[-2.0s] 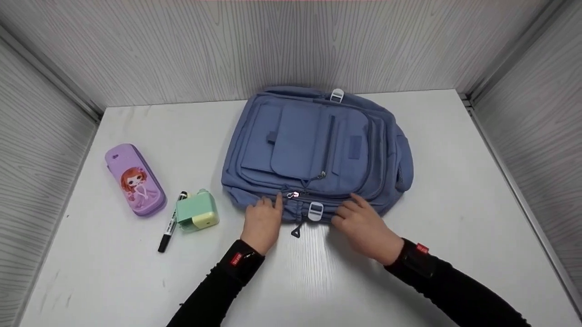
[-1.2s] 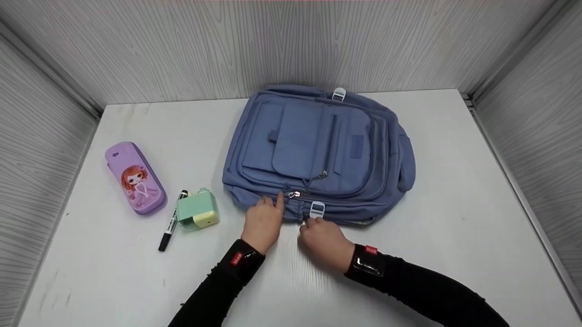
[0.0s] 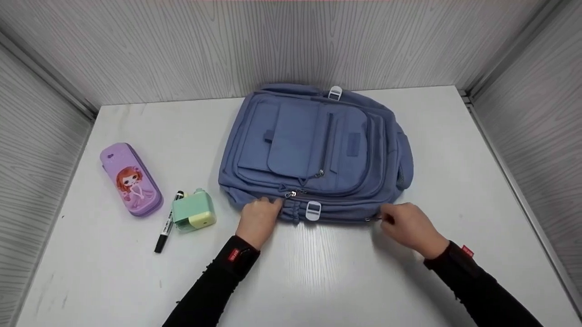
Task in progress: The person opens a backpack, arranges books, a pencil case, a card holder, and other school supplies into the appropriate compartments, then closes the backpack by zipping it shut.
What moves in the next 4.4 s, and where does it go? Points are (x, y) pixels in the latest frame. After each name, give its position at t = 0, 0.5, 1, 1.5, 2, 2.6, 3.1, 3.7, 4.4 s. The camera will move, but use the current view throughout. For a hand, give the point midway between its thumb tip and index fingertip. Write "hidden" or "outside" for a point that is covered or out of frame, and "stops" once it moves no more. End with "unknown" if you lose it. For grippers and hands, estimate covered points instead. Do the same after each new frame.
blue backpack: (315, 153) (316, 153) (316, 153) (315, 153) (315, 153) (316, 156) (315, 165) (313, 174) (311, 176)
left hand: (271, 202) (270, 204) (295, 205) (369, 206) (366, 200) (361, 217) (341, 236) (306, 248) (341, 237)
right hand: (382, 218) (415, 180) (415, 182) (409, 186) (406, 187) (403, 184) (406, 177) (415, 172) (411, 179)

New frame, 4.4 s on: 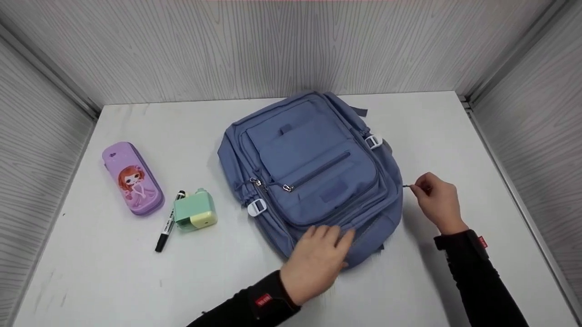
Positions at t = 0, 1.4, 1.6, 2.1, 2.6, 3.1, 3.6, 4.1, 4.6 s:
left hand: (341, 239) (332, 249) (333, 250) (331, 251) (331, 246) (320, 241) (243, 168) (252, 165) (252, 170)
right hand: (411, 183) (398, 161) (392, 151) (388, 147) (375, 183) (331, 253) (328, 246) (325, 246) (341, 240)

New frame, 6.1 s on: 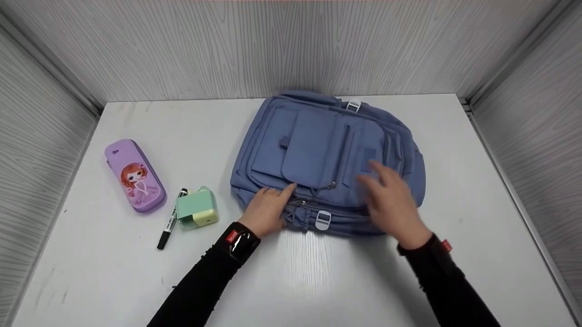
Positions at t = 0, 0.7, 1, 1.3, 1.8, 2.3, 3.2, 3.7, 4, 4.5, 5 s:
blue backpack: hidden (327, 164) (327, 164) (327, 164) (326, 164) (327, 164) (327, 164) (328, 164) (328, 164) (329, 167) (329, 176)

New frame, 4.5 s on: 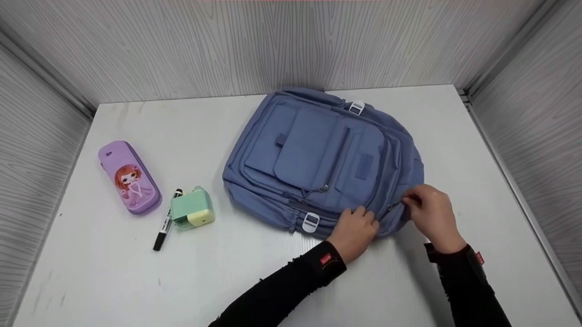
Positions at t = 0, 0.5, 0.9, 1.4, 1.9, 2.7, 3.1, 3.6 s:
left hand: (365, 223) (338, 241) (298, 231) (308, 230) (347, 230) (316, 229) (309, 231) (305, 231)
right hand: (401, 194) (414, 183) (414, 180) (407, 190) (403, 196) (396, 178) (396, 146) (394, 142)

